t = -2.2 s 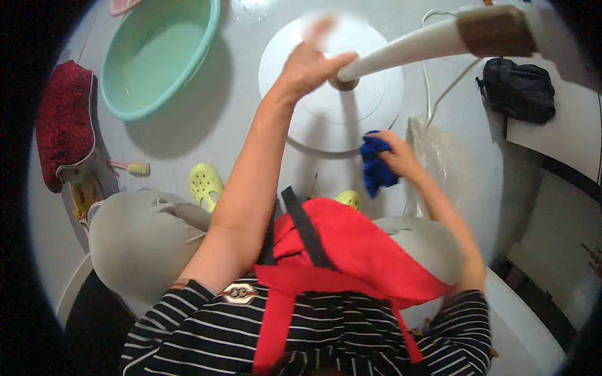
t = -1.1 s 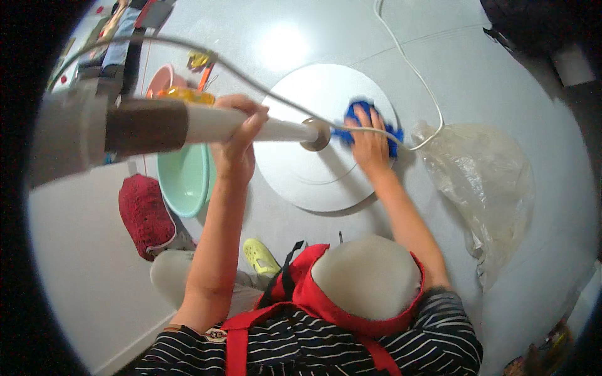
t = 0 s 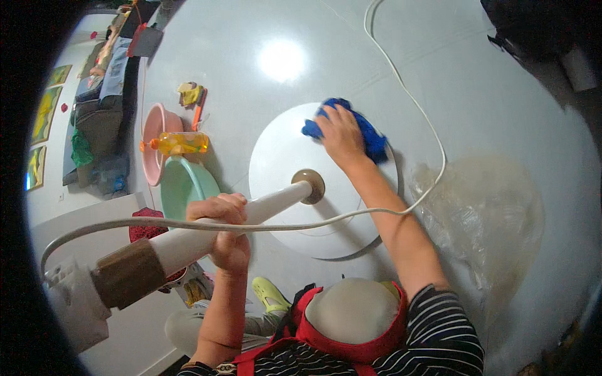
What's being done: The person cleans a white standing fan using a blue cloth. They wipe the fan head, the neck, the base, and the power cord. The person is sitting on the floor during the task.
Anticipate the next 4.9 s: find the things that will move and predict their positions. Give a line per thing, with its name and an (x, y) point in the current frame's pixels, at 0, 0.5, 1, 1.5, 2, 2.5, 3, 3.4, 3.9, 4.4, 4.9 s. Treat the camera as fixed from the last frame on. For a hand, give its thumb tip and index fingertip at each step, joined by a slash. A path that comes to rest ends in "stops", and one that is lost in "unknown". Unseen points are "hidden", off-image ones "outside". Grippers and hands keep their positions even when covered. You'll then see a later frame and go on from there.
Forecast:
blue cloth: (353, 127) (377, 144) (363, 255) (408, 267) (391, 284) (384, 300) (358, 294) (364, 266) (362, 214) (319, 124) (373, 173)
left hand: (235, 224)/(220, 211) (237, 217)/(222, 205) (240, 212)/(223, 190) (374, 258)/(389, 248) (349, 226)/(350, 217) (377, 280)/(387, 265) (342, 279)/(372, 274) (353, 249)/(361, 243) (315, 198)/(292, 174) (331, 203)/(300, 175) (332, 207)/(296, 178)
right hand: (327, 130)/(325, 118) (363, 148)/(370, 131) (368, 251)/(368, 241) (453, 265)/(427, 236) (420, 312)/(418, 287) (395, 308)/(396, 282) (396, 280)/(366, 257) (368, 270)/(372, 246) (356, 239)/(345, 218) (309, 144)/(296, 131) (364, 193)/(358, 171)

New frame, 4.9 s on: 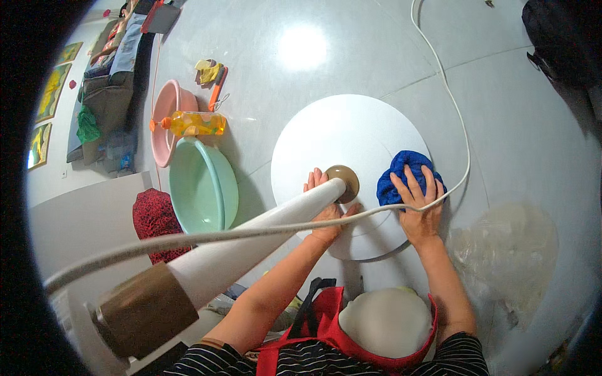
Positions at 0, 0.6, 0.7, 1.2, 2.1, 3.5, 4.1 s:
blue cloth: (408, 177) (358, 99) (380, 109) (337, 127) (403, 198) (349, 222) (312, 139)
left hand: (357, 207)/(323, 173) (359, 202)/(326, 171) (359, 202)/(325, 170) (359, 201)/(326, 169) (354, 194)/(333, 167) (361, 234)/(352, 218) (326, 138)/(327, 121)
right hand: (396, 196)/(393, 172) (351, 113)/(339, 101) (380, 128)/(365, 112) (330, 137)/(324, 134) (405, 214)/(396, 199) (374, 266)/(380, 232) (231, 258)/(246, 178)

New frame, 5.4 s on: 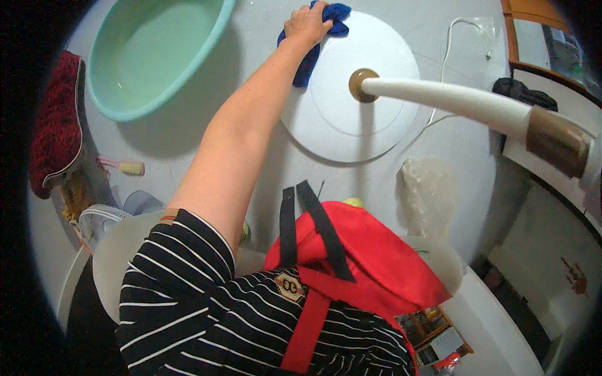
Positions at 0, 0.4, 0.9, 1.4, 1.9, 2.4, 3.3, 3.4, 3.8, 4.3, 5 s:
blue cloth: (313, 39) (294, 100) (404, 173) (384, 141) (395, 46) (383, 57) (592, 154) (589, 146) (573, 139) (543, 140) (498, 127)
left hand: (330, 23)/(323, 8) (298, 87)/(275, 72) (402, 173)/(395, 158) (314, 96)/(298, 58) (312, 109)/(292, 65) (313, 104)/(300, 64) unknown
right hand: (397, 279)/(394, 277) (404, 243)/(400, 240) (410, 179)/(408, 165) (381, 145)/(391, 141) (389, 40)/(392, 35) (379, 69)/(381, 60) unknown

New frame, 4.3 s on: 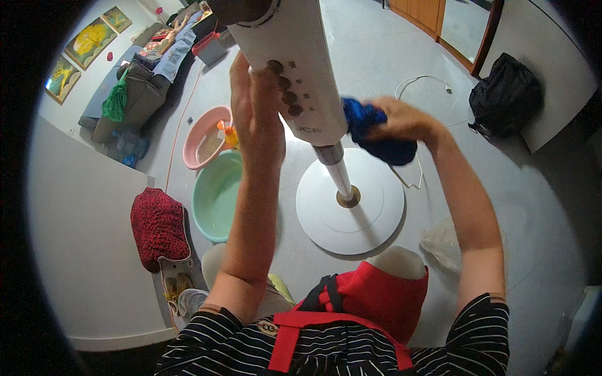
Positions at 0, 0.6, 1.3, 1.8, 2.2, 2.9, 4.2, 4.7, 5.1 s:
blue cloth: (378, 133) (346, 165) (290, 159) (290, 105) (298, 103) (289, 123) (225, 29) (217, 52) (281, 17)
left hand: (260, 80)/(266, 51) (230, 75)/(278, 47) (323, 165)/(261, 138) (270, 73)/(311, 77) (326, 66)/(337, 64) (304, 129)/(296, 112) (234, 13)/outside (225, 10)/outside (282, 44)/outside
right hand: (366, 143)/(355, 123) (352, 172)/(357, 150) (382, 90)/(361, 74) (357, 102)/(342, 104) (354, 112)/(349, 90) (339, 93)/(329, 76) (334, 97)/(332, 76) (332, 99)/(334, 80) (334, 99)/(331, 76)

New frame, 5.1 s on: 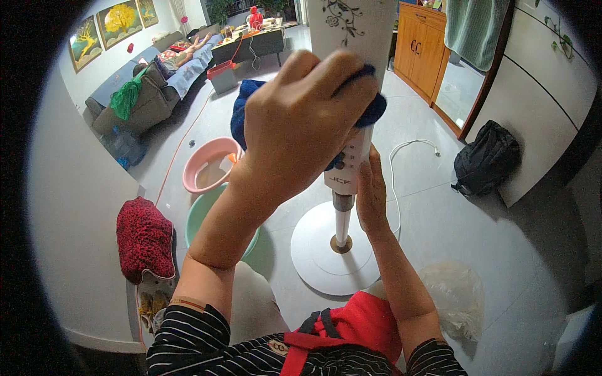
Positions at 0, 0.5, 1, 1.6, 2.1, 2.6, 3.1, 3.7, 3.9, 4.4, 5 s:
blue cloth: (362, 102) (331, 216) (305, 175) (389, 161) (371, 213) (384, 223) (396, 264) (387, 271) (391, 275) (402, 268) (397, 282)
white power cord with plug: (399, 222) (399, 222) (399, 222) (399, 222) (403, 184) (399, 175) (393, 230) (378, 226) (380, 225) (399, 259) (399, 243)
left hand: (353, 119)/(367, 85) (332, 181)/(339, 184) (309, 138)/(312, 139) (304, 141)/(307, 139) (358, 232)/(352, 212) (367, 189)/(368, 178) (375, 179)/(384, 186) (383, 230)/(388, 244) (386, 228)/(389, 246) (415, 280)/(426, 253) (401, 257)/(393, 274)
right hand: (364, 161)/(358, 141) (358, 168)/(359, 141) (371, 167)/(353, 161) (409, 142)/(401, 139) (352, 201)/(349, 174) (372, 205)/(378, 191) (394, 248)/(400, 243) (386, 258)/(391, 250) (391, 267)/(397, 260) (401, 255)/(406, 248) (392, 263)/(401, 259)

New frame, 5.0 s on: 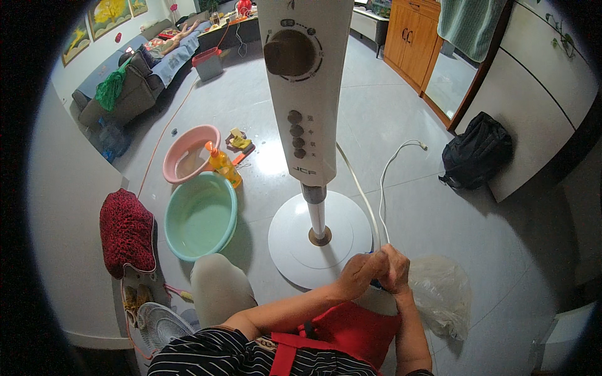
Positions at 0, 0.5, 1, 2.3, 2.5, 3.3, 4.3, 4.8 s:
blue cloth: (376, 281) (384, 257) (385, 239) (395, 229) (367, 246) (390, 245) (374, 231) (401, 218)
white power cord with plug: (378, 240) (359, 225) (318, 258) (300, 239) (264, 218) (276, 264) (292, 265) (330, 319)
left hand: (379, 256)/(371, 274) (373, 257)/(370, 273) (390, 256)/(390, 263) (325, 299)/(327, 295) (360, 253)/(357, 239) (347, 293)/(340, 301) (362, 270)/(362, 284) (348, 299)/(363, 301)
right hand: (372, 260)/(381, 256) (376, 252)/(386, 252) (370, 248)/(380, 244) (402, 229)/(403, 227) (377, 243)/(378, 242) (388, 240)/(395, 238) (367, 237)/(371, 238) (395, 222)/(401, 222)

